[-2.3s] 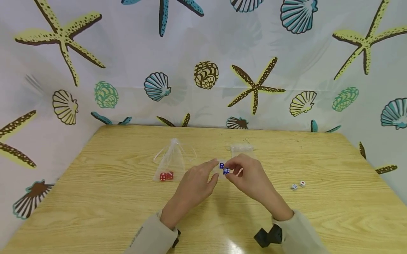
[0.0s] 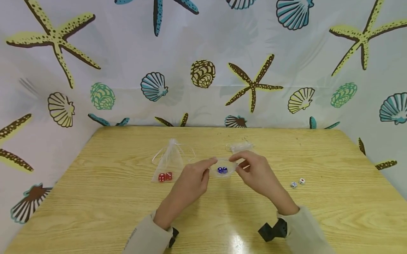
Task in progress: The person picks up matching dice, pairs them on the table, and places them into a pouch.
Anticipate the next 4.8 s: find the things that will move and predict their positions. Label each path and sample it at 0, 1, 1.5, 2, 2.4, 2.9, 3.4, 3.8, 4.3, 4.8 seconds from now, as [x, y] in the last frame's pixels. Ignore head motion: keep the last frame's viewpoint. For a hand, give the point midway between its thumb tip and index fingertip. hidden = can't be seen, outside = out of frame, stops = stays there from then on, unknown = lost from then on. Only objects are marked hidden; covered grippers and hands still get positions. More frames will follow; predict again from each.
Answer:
blue die: [220, 170] [226, 168] [223, 171] [219, 179] [218, 180] stops
blue die: [225, 170] [230, 168] [228, 171] [224, 181] [223, 181] stops
sheer white drawstring pouch: [223, 168] [225, 169] [222, 168] [230, 162] [233, 161] [220, 161] [214, 157] [213, 161] [220, 157] [220, 157]
left hand: [202, 161] [195, 166] [189, 162] [179, 154] [178, 153] [178, 145] [180, 147] [183, 156] [186, 151] [210, 148]
right hand: [220, 160] [230, 158] [233, 159] [241, 154] [241, 153] [236, 142] [225, 150] [217, 161] [228, 156] [251, 161]

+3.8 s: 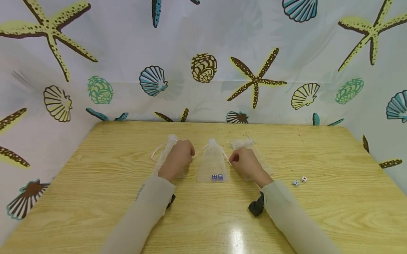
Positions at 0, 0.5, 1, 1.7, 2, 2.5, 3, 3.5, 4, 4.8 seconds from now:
white die: [296, 183] [296, 183] [296, 183] [296, 183] [297, 182] [295, 184] [263, 194] [233, 213] [231, 217] [230, 217]
left hand: [182, 153] [185, 148] [210, 145] [237, 162] [233, 166] stops
right hand: [217, 158] [229, 154] [252, 160] [276, 175] [276, 176] [273, 179] [246, 189] [220, 205] [217, 208] [258, 189]

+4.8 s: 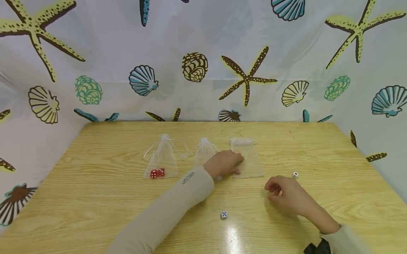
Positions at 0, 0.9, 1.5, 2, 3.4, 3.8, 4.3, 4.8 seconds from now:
white die: [295, 174] [295, 174] [294, 177] [289, 177] [228, 211] stops
right hand: [250, 187] [277, 172] [275, 174] [269, 174] [216, 203] [219, 203] [227, 196] [234, 185]

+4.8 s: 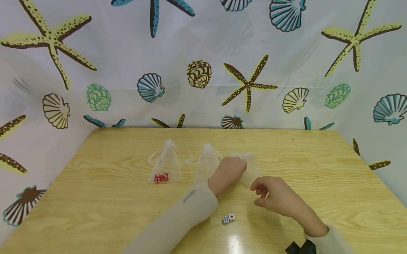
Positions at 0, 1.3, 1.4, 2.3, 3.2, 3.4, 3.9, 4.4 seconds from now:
sheer white drawstring pouch: [249, 169] [223, 157] [223, 157] [234, 165] [223, 161] stops
left hand: [225, 165] [204, 159] [204, 160] [202, 156] [201, 149] [202, 151] stops
right hand: [237, 190] [231, 149] [229, 147] [229, 144] [218, 151] [219, 150] [220, 157] [220, 156]

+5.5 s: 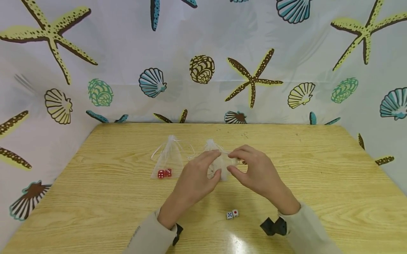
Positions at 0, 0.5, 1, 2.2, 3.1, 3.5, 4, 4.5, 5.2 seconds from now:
sheer white drawstring pouch: [226, 164] [225, 164] [227, 165] [228, 167] [231, 170] stops
white die: [235, 213] [235, 213] [235, 213] [241, 202] [235, 171] [237, 170] hidden hidden hidden
left hand: [209, 158] [209, 159] [210, 160] [211, 162] [214, 164] stops
right hand: [215, 159] [224, 166] [222, 198] [226, 195] [220, 168] [222, 168] [224, 167] [223, 167] [226, 185]

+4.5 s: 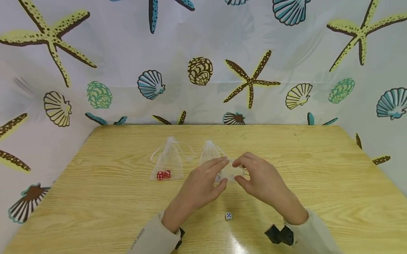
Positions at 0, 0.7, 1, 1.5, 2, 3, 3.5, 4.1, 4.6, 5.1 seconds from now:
white die: [228, 216] [228, 216] [228, 216] [228, 216] [231, 209] [230, 170] [232, 179] stops
left hand: [215, 166] [213, 165] [213, 164] [212, 164] [212, 164] [214, 166] [216, 167] [213, 164] [209, 163] [202, 157]
right hand: [221, 168] [225, 185] [220, 197] [214, 205] [218, 202] [217, 166] [219, 168] [222, 164] [226, 163] [232, 161]

